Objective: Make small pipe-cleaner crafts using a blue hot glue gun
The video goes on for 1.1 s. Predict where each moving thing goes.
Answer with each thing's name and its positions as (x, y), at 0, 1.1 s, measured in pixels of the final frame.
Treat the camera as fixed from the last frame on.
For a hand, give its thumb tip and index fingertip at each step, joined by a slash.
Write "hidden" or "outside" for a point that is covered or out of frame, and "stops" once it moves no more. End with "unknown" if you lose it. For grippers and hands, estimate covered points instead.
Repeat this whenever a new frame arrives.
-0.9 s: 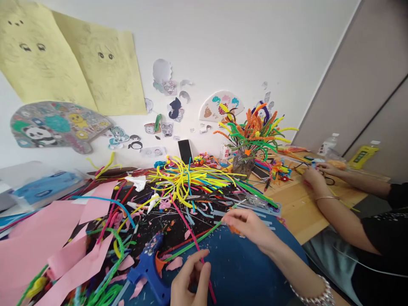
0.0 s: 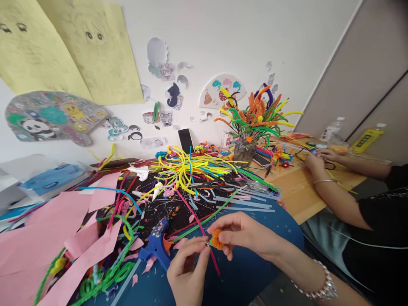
orange pipe-cleaner flower: (217, 240) (203, 247)
left hand: (207, 247)/(205, 247) (200, 247)/(195, 247)
right hand: (216, 238)/(210, 235) (215, 260)/(204, 256)

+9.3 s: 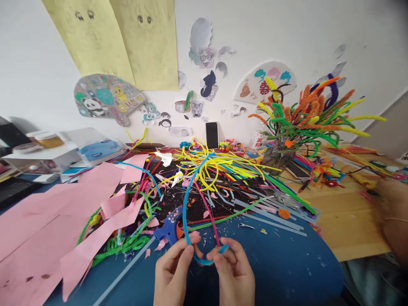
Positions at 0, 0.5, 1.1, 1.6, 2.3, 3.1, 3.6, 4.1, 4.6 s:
blue pipe cleaner: (185, 217) (207, 212) (180, 228) (197, 227) (195, 229) (168, 225) (194, 229) (184, 223) (182, 223)
left hand: (193, 244)/(198, 238) (189, 243)/(196, 230) (182, 240)/(183, 241) (198, 250)/(192, 257) (194, 239)/(192, 237) (174, 226)/(176, 228) (193, 240)/(187, 245) (185, 229)/(182, 230) (182, 227)/(183, 231)
right hand: (217, 250)/(219, 243) (198, 240)/(196, 235) (198, 245)/(202, 240) (191, 241)/(190, 246) (191, 240)/(185, 245) (195, 242)/(194, 236) (190, 239)/(192, 220) (189, 240)/(191, 225) (189, 238)/(183, 235)

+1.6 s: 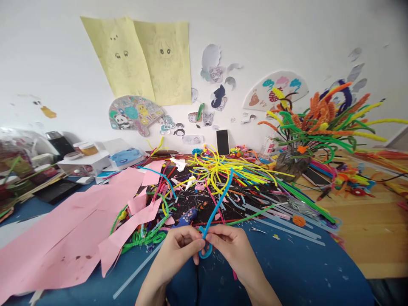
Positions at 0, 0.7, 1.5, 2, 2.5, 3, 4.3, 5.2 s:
blue pipe cleaner: (209, 223) (207, 225) (185, 220) (206, 225) (197, 219) (196, 219) (196, 222) (207, 203)
left hand: (210, 241)/(205, 248) (207, 233)/(204, 232) (189, 220)/(191, 223) (206, 233)/(200, 238) (199, 224)/(196, 225) (196, 223)/(197, 227) (191, 234)/(192, 234) (198, 231)/(199, 236)
right hand: (204, 234)/(203, 240) (204, 233)/(199, 238) (208, 235)/(206, 232) (203, 233)/(204, 218) (202, 234)/(203, 222) (202, 233)/(197, 230) (202, 234)/(196, 224) (194, 224)/(191, 226)

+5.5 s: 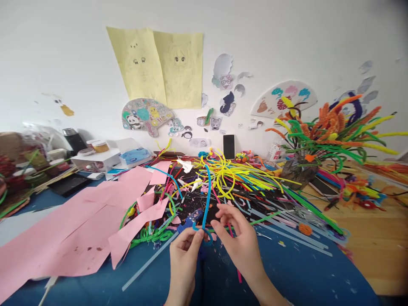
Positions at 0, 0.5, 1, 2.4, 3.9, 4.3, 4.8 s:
blue pipe cleaner: (205, 221) (200, 214) (200, 223) (220, 225) (222, 234) (219, 244) (220, 242)
left hand: (204, 230)/(206, 237) (206, 229)/(208, 236) (213, 231)/(211, 244) (213, 228)/(213, 234) (215, 235)/(213, 237) (213, 233)/(211, 236) (210, 244)/(211, 248)
right hand: (214, 219)/(214, 209) (209, 220)/(201, 219) (211, 227)/(203, 230) (219, 227)/(217, 228) (221, 238)/(218, 237) (214, 242)/(211, 242) (219, 240)/(214, 240)

